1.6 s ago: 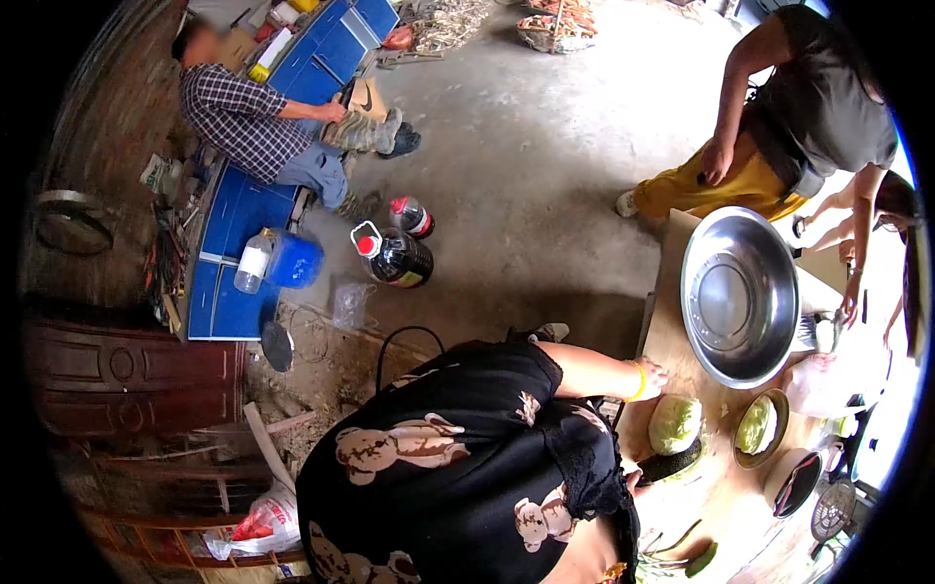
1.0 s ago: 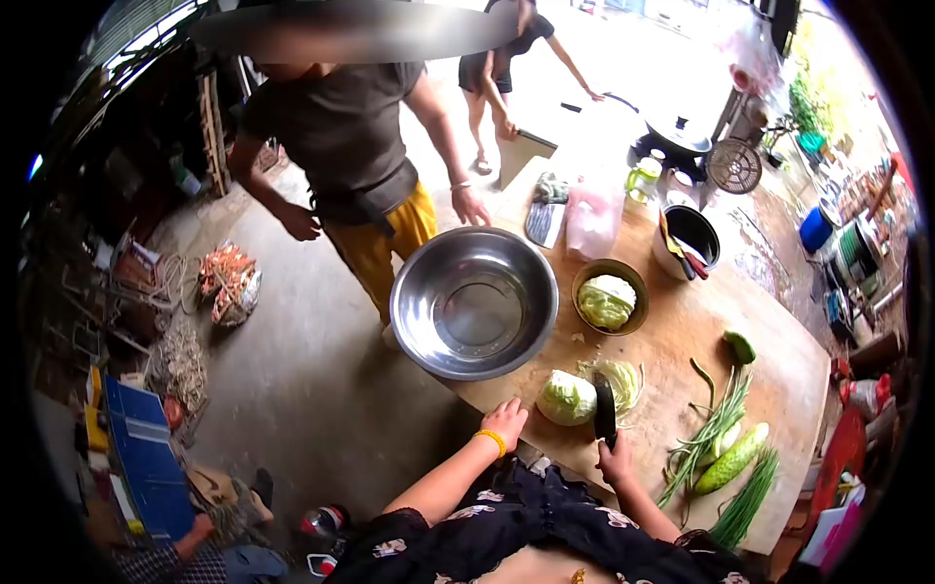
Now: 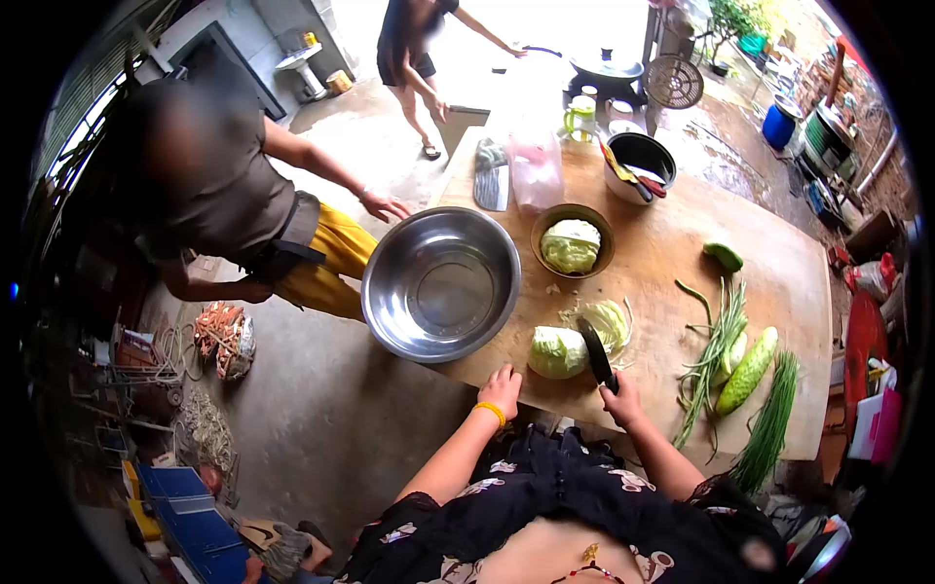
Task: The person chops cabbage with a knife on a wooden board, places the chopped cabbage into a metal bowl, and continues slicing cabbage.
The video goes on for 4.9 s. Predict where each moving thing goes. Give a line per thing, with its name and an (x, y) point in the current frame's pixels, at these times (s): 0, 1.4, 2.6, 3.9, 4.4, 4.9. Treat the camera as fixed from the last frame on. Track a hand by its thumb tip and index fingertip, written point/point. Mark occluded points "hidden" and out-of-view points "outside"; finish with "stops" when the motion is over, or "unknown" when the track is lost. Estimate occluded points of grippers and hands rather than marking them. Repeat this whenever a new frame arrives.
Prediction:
left hand: (509, 398)/(515, 380) (573, 359)/(570, 359) (585, 361)/(580, 360) (580, 361)/(580, 355) stops
right hand: (601, 388)/(606, 378) (602, 377)/(611, 369) (608, 369)/(611, 362) (602, 376)/(613, 371) stops

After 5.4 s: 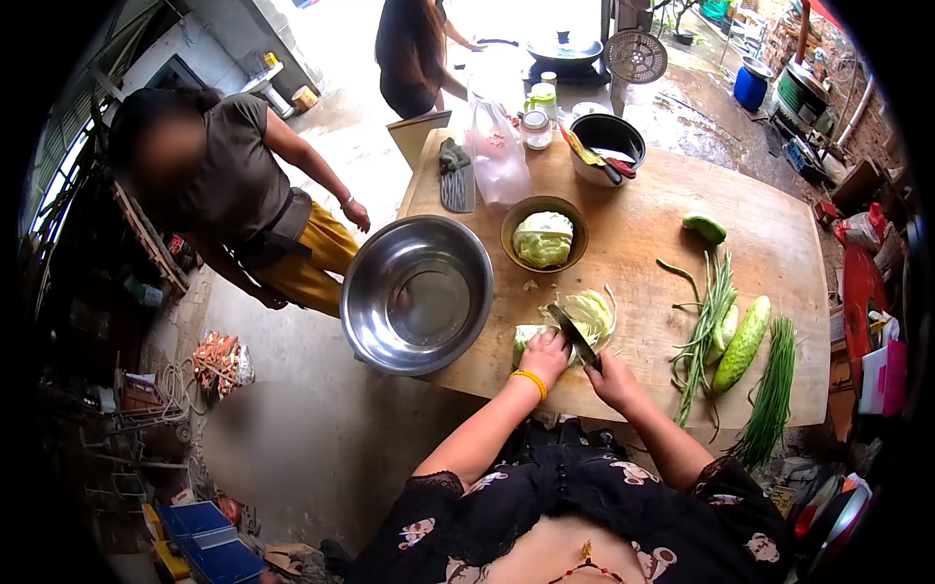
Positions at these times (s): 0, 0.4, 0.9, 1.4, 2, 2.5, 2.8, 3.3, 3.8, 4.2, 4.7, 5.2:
left hand: (564, 354)/(566, 344) (576, 348)/(573, 344) (580, 340)/(574, 338) (579, 340)/(577, 339) (580, 340)/(579, 340) (584, 341)/(577, 338) (577, 346)/(575, 341) stops

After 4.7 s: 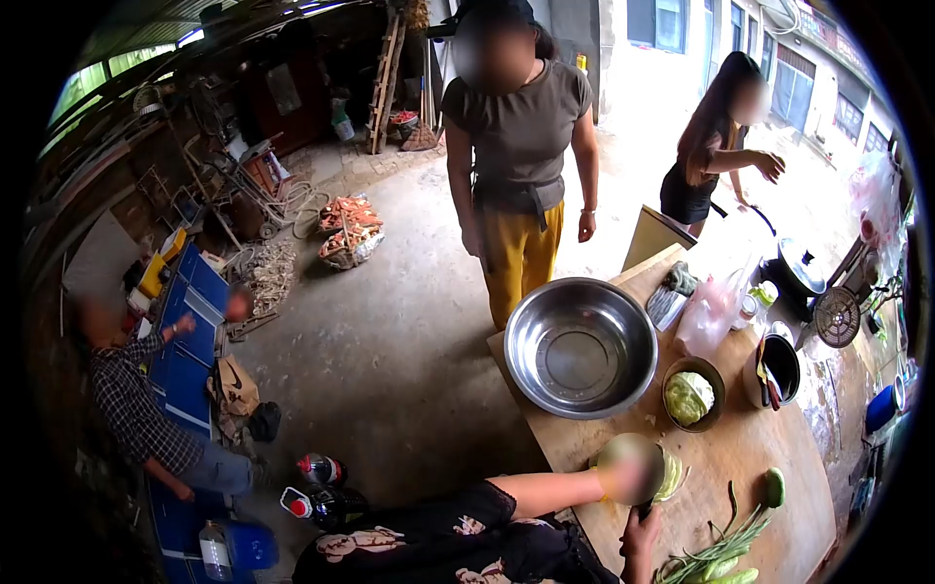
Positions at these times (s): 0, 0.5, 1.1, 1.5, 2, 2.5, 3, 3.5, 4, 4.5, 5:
dark-bladed kitchen knife: (650, 482) (651, 481) (650, 480) (651, 483) (653, 479) (658, 477) (661, 483) (653, 477) (632, 494) (648, 482) (636, 480)

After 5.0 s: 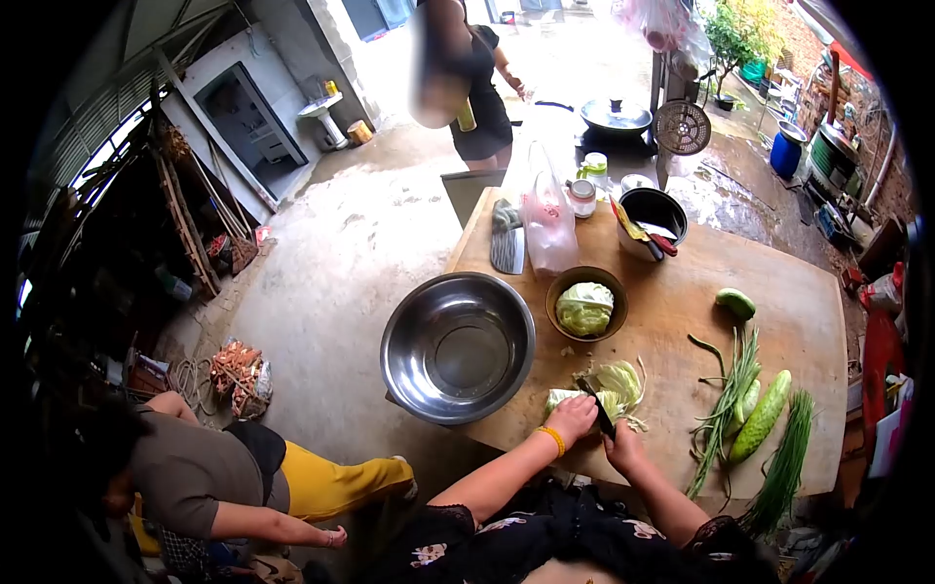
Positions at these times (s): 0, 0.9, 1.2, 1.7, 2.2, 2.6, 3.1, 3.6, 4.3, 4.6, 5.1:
left hand: (589, 419)/(592, 409) (587, 418)/(592, 408) (583, 421)/(590, 410) (584, 420)/(592, 409) (585, 418)/(588, 410) (577, 421)/(586, 409) (576, 418)/(588, 404) (574, 420)/(584, 407) (569, 418)/(577, 407) stops

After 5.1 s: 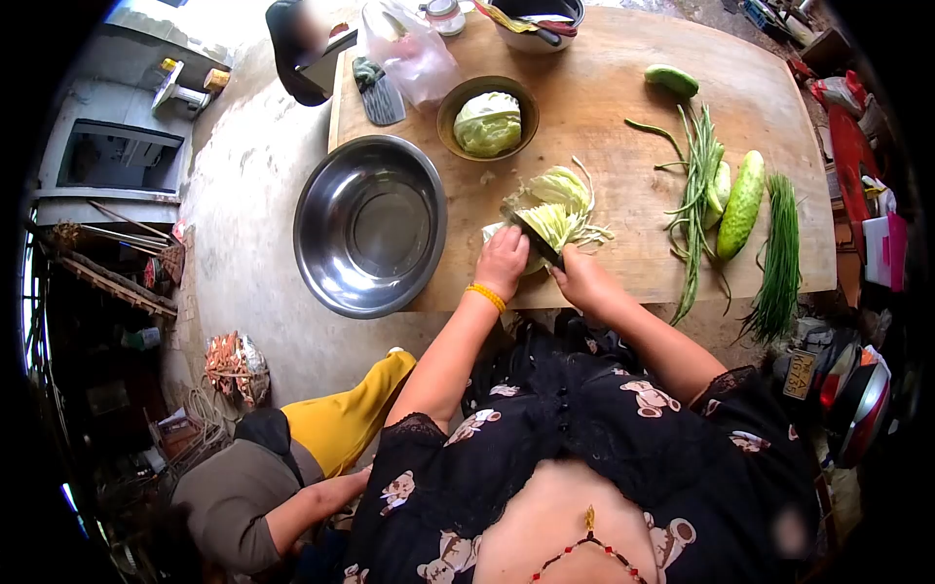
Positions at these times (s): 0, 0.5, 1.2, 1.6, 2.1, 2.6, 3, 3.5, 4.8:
dark-bladed kitchen knife: (539, 242) (535, 233) (528, 248) (530, 242) (526, 253) (527, 257) (531, 241) (548, 233) (545, 244)
left hand: (516, 256)/(520, 242) (513, 257)/(521, 239) (512, 255)/(518, 241) (512, 255)/(515, 240) (509, 253)/(515, 241) (506, 264)/(515, 242) (510, 271)/(516, 245) (504, 272)/(517, 246) (516, 235)/(517, 236)
right hand: (555, 270)/(567, 263) (555, 266)/(568, 256) (542, 274)/(556, 263) (552, 272)/(566, 261) (538, 274)/(550, 264) (536, 282)/(548, 272) (551, 269)/(564, 257) (565, 265)/(579, 257) (562, 269)/(576, 258)

